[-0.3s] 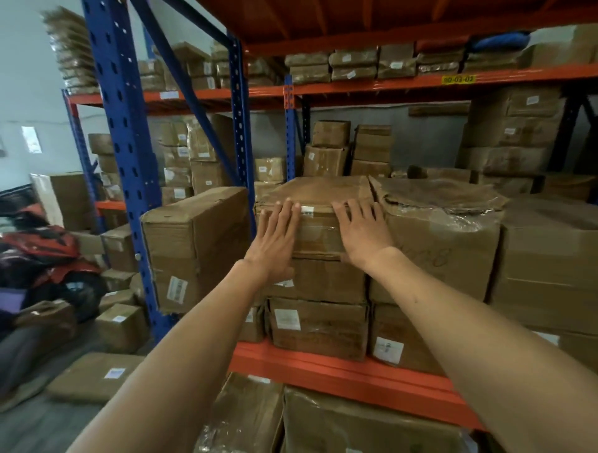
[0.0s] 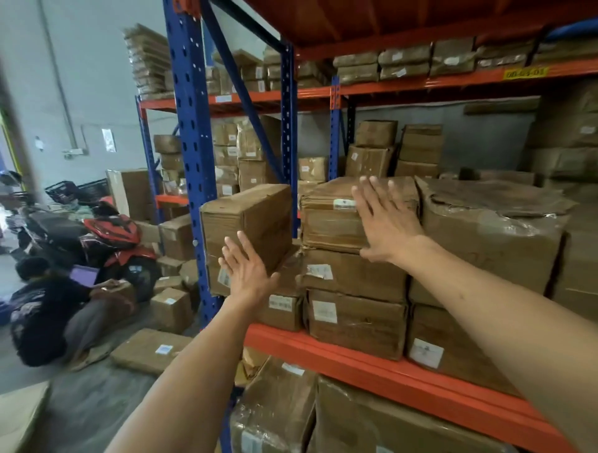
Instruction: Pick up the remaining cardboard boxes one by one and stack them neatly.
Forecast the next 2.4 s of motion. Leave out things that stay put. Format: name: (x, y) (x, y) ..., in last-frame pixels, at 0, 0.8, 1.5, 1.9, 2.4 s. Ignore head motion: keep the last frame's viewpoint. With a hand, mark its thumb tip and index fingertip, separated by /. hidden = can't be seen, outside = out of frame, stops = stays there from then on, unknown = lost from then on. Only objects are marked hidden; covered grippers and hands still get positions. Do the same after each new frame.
narrow taped cardboard box with white barcode label: (245, 232) (226, 226) (248, 234) (253, 251) (258, 247)
left hand: (280, 273)/(236, 234) (252, 275)/(198, 263) (238, 289)/(227, 242) (232, 268)/(238, 248) (236, 269)/(241, 246)
right hand: (359, 248)/(357, 182) (220, 240)/(195, 232) (259, 265)/(251, 222) (258, 302)/(267, 254) (264, 291)/(267, 248)

